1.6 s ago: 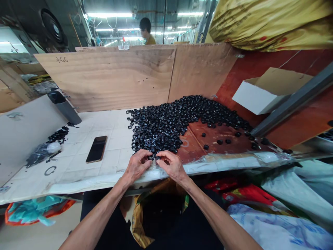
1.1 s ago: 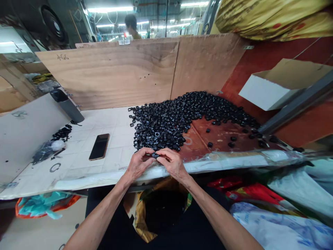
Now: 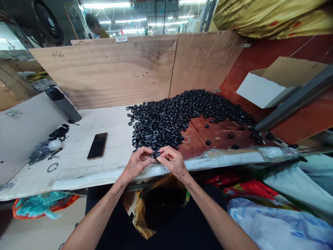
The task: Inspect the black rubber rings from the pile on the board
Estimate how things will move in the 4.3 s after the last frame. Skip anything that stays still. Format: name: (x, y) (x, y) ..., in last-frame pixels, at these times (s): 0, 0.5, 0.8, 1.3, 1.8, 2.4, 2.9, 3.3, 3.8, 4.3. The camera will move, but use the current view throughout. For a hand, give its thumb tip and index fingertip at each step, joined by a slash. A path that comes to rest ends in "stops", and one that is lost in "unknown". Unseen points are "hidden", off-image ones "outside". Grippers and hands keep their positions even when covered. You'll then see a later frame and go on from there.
black rubber ring: (155, 155) (154, 156) (155, 156) (154, 156) (155, 168) (158, 182) (160, 191) hidden hidden hidden
left hand: (155, 160)/(152, 154) (155, 160)/(154, 156) (155, 160)/(154, 156) (155, 160)/(154, 156) (155, 172)/(154, 166) (159, 187)/(157, 180) (159, 194)/(161, 190) (157, 194)/(156, 185) (150, 204)/(144, 198) unknown
right hand: (158, 158)/(161, 159) (156, 156)/(155, 158) (157, 157)/(155, 154) (157, 158)/(155, 158) (159, 172)/(156, 169) (163, 185)/(162, 189) (163, 189)/(162, 191) (171, 175)/(172, 175) (174, 215)/(177, 215) (172, 214)/(171, 216)

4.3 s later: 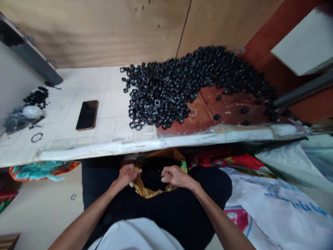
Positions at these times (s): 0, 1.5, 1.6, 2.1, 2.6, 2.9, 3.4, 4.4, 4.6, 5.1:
right hand: (167, 177)/(166, 179) (154, 127)/(151, 122) (153, 125)/(148, 121) (149, 129)/(147, 128) (152, 125)/(151, 122) (152, 127)/(150, 127) (153, 125)/(153, 131) (168, 133)/(168, 135) (168, 123)/(168, 122) (152, 129)/(149, 128)

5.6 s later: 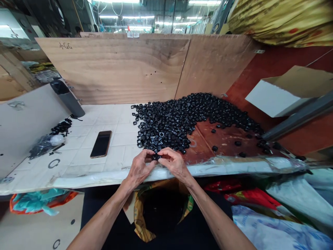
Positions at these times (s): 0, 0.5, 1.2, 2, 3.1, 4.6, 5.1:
left hand: (155, 161)/(154, 154) (156, 162)/(156, 158) (154, 166)/(157, 162) (153, 163)/(154, 159) (157, 162)/(157, 158) (156, 154)/(155, 153) (159, 159)/(158, 153)

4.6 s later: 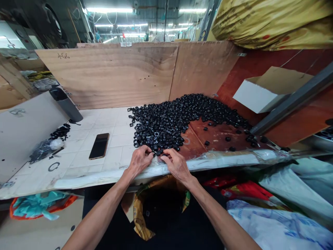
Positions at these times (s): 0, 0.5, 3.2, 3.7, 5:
black rubber ring: (159, 154) (155, 152) (157, 150) (156, 165) hidden
left hand: (152, 153)/(151, 152) (155, 157)/(153, 151) (161, 156)/(158, 151) (154, 169)/(157, 164) (149, 156)/(148, 150)
right hand: (163, 156)/(162, 155) (157, 155)/(156, 152) (155, 154)/(157, 154) (158, 166)/(157, 166) (155, 155)/(155, 152)

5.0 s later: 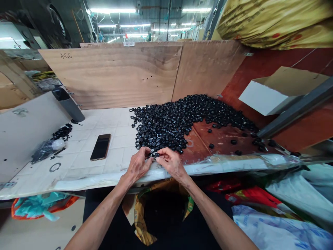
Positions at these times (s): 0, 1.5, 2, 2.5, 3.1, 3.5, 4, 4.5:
black rubber ring: (155, 155) hidden hidden (155, 153) (155, 155) (154, 157) (155, 169) hidden

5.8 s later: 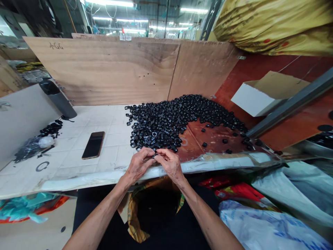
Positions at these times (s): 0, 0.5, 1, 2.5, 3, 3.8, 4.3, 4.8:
left hand: (155, 160)/(155, 156) (155, 160)/(155, 156) (155, 159)/(154, 155) (158, 180)/(158, 173) (149, 150)/(152, 151) (152, 160)/(155, 155) (155, 160)/(155, 154) (158, 162)/(156, 156)
right hand: (156, 156)/(156, 153) (159, 155)/(157, 157) (158, 156)/(157, 158) (162, 161)/(163, 168) (159, 156)/(157, 154) (162, 155)/(160, 149) (161, 157)/(159, 155) (161, 158)/(159, 157)

